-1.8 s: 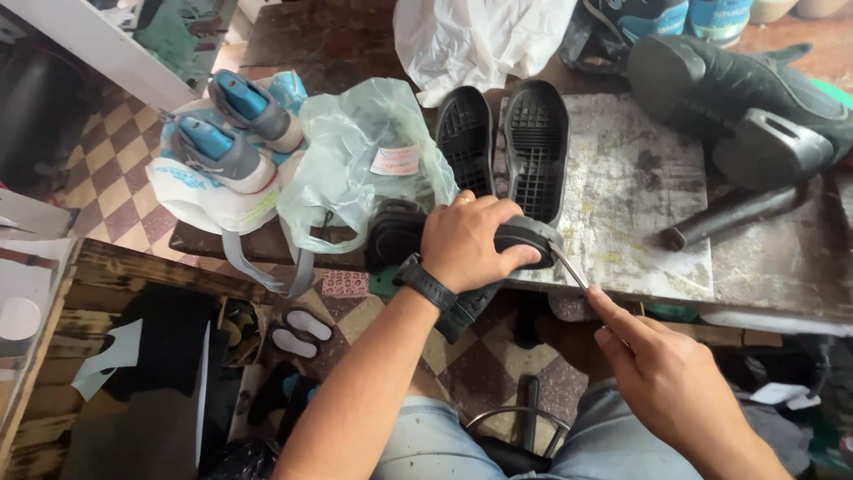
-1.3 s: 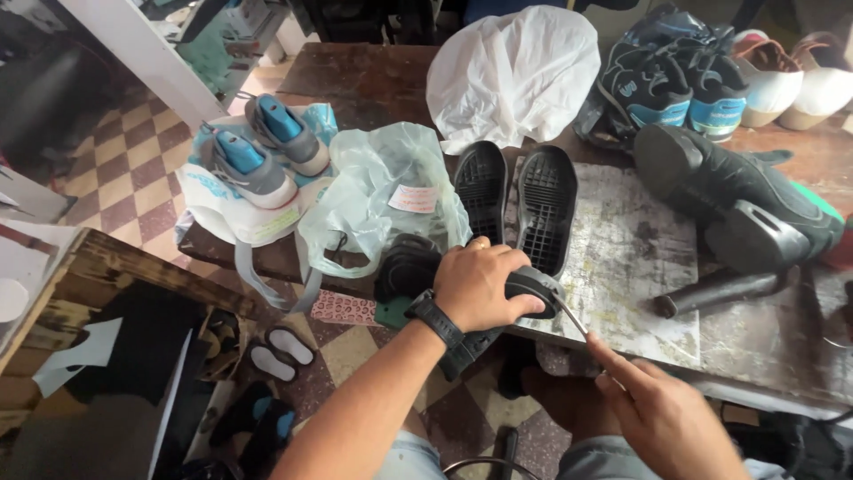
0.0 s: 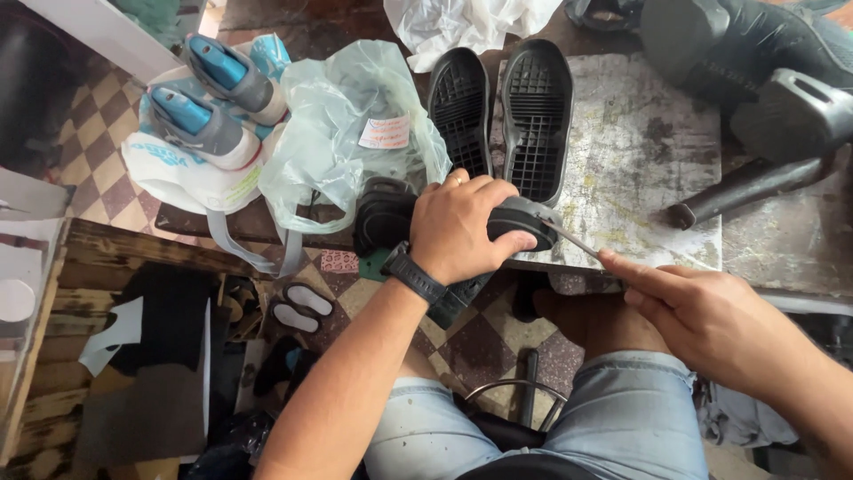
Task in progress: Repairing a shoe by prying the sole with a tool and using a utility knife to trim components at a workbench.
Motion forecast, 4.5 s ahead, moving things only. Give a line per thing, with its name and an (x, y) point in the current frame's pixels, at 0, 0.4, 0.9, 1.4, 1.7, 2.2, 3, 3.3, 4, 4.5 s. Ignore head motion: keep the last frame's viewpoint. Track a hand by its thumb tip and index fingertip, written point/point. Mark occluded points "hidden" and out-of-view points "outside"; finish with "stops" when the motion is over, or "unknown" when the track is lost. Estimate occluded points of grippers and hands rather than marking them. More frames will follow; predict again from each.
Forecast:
screwdriver with black and yellow handle: (606, 259) (588, 273) (610, 259) (597, 246) (593, 252) (603, 241) (608, 243) (595, 235) (600, 233) (584, 247)
left hand: (534, 239)/(512, 201) (535, 240)/(514, 204) (528, 252)/(456, 215) stops
right hand: (634, 301)/(602, 253) (601, 297)/(576, 251) (645, 301)/(608, 253) (638, 285)/(594, 243) (616, 286)/(586, 245) (643, 281)/(601, 236) (651, 277)/(605, 240) (636, 266)/(589, 229) (648, 268)/(597, 233) (607, 282)/(573, 237)

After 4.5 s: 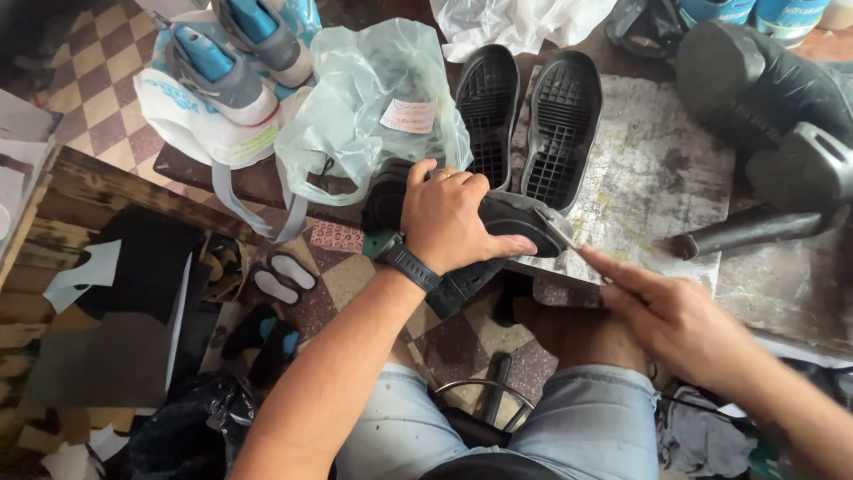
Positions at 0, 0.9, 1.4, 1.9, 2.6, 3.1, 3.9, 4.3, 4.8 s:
screwdriver with black and yellow handle: (590, 259) (588, 232) (558, 231) (667, 207) (631, 193) stops
left hand: (538, 250)/(472, 208) (515, 251)/(452, 209) (517, 248)/(454, 212) (506, 212)/(505, 182) (517, 179)/(500, 187) (495, 189)/(491, 151) (497, 267)/(463, 219) (501, 270)/(466, 221) (504, 262)/(465, 212)
right hand: (608, 295)/(581, 247) (658, 271)/(584, 225) (565, 250)/(535, 228) (669, 269)/(666, 264) (516, 209)/(520, 196) (529, 168)/(541, 185) (495, 201)/(513, 198) (549, 175)/(547, 186) (520, 248)/(530, 208)

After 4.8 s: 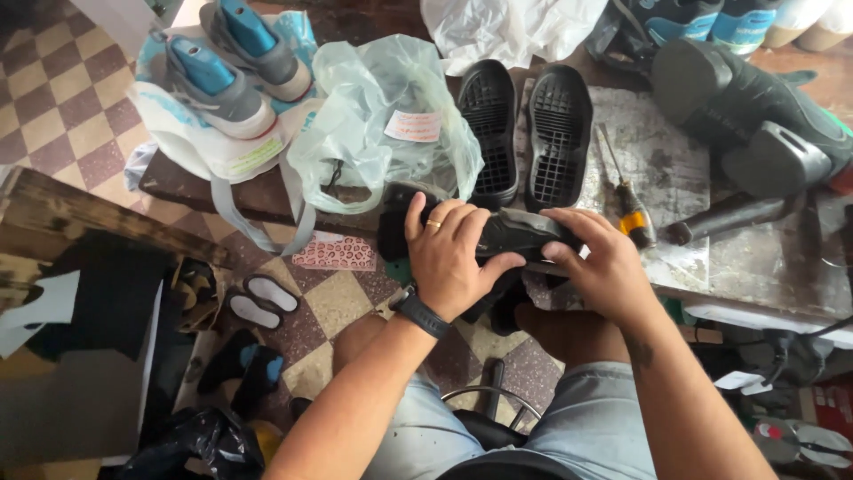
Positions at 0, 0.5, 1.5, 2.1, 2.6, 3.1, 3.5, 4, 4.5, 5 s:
screwdriver with black and yellow handle: (625, 193) (625, 193) (625, 193) (625, 193) (625, 193) (625, 193) (625, 193) (628, 192) (602, 288) (583, 306)
gray strip of old sole: (530, 224) (526, 201) (600, 241) hidden hidden hidden hidden hidden hidden hidden
left hand: (528, 259)/(486, 214) (529, 254)/(488, 211) (531, 268)/(520, 186) unknown
right hand: (540, 245)/(546, 208) (552, 205)/(551, 216) (606, 237)/(602, 218) (350, 289)/(317, 258) (395, 256)/(379, 226) (580, 237)/(575, 214) (588, 225)/(572, 215) (625, 207)/(641, 188) (618, 328)/(614, 278) (595, 345)/(589, 299)

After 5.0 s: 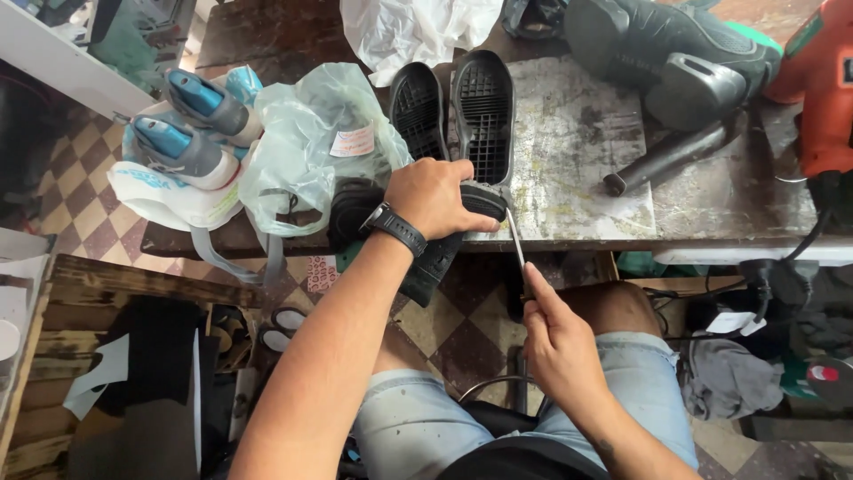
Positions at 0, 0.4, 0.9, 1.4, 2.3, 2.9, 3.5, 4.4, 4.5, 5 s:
screwdriver with black and yellow handle: (525, 273) (503, 273) (526, 273) (520, 276) (520, 280) (523, 277) (538, 263) (554, 257) (555, 252) (552, 262)
right hand: (533, 308)/(526, 265) (497, 302)/(510, 260) (527, 303)/(528, 258) (522, 311)/(521, 268) (525, 318)/(524, 274) (527, 311)/(526, 269) (538, 285)/(527, 252) (558, 287)/(545, 247) (563, 284)/(547, 243) (556, 258)/(537, 235)

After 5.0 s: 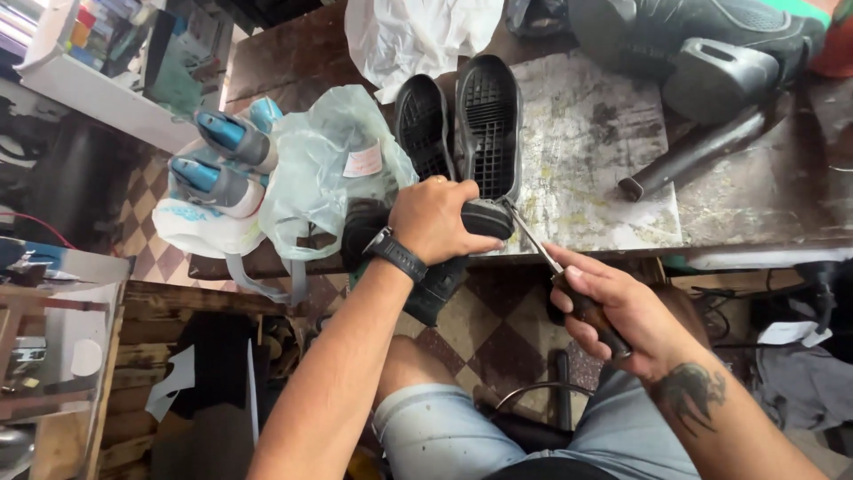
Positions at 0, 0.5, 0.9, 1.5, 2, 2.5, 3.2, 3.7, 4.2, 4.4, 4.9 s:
black sneaker with green last: (426, 249) (418, 257) (412, 261) (426, 259) (423, 255) (388, 246) (382, 190) (366, 192) (348, 194) stops
black sneaker with green last and thick heel: (686, 47) (686, 47) (686, 47) (686, 47) (686, 47) (686, 47) (686, 47) (686, 47) (686, 47) (686, 47) outside
screwdriver with black and yellow handle: (562, 277) (571, 195) (563, 183) stops
small gray scrap of sole: hidden hidden hidden (509, 235) (512, 222) (500, 252) (483, 293) hidden hidden hidden hidden
left hand: (495, 250)/(466, 212) (504, 262)/(460, 230) (498, 279)/(446, 224) (480, 277)/(424, 238) (474, 277)/(420, 235) (403, 257)/(383, 244) (344, 168)/(342, 183) (381, 384)/(384, 376) outside (359, 442)/(362, 443) (453, 365)/(454, 333)
right hand: (566, 273)/(548, 248) (573, 231)/(568, 184) (498, 260)/(494, 227) (499, 229)/(505, 228) (500, 229)/(497, 206) (548, 222)/(539, 208) (493, 300)/(497, 286) (462, 346)/(442, 317) (628, 110)/(654, 49) (611, 71)/outside (679, 11)/outside

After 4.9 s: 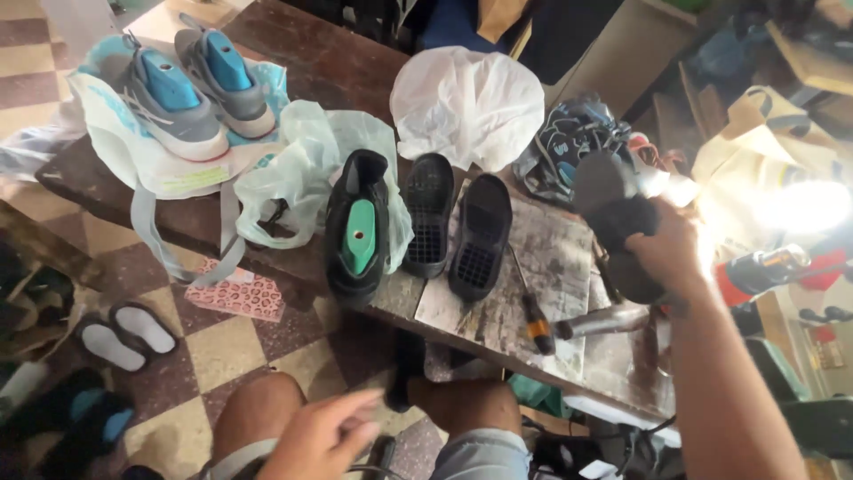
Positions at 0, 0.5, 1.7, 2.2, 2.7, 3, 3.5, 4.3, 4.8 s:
black sneaker with green last and thick heel: (624, 227) (422, 389) hidden hidden (383, 340) (436, 334) (498, 328) (485, 359) (500, 287)
screwdriver with black and yellow handle: (530, 304) (530, 304) hidden hidden (538, 321) (538, 302) (581, 412) (546, 412) (573, 374)
dark metal rod: (602, 323) (602, 323) outside hidden hidden hidden hidden hidden hidden
left hand: (374, 426)/(381, 393) (395, 387)/(419, 361) unknown
right hand: (634, 243)/(653, 201) (557, 312)/(558, 298) outside outside (536, 344)/(546, 330) (534, 316)/(541, 310) (574, 436)/(566, 412) (530, 437)/(518, 410) (568, 416)/(577, 373)

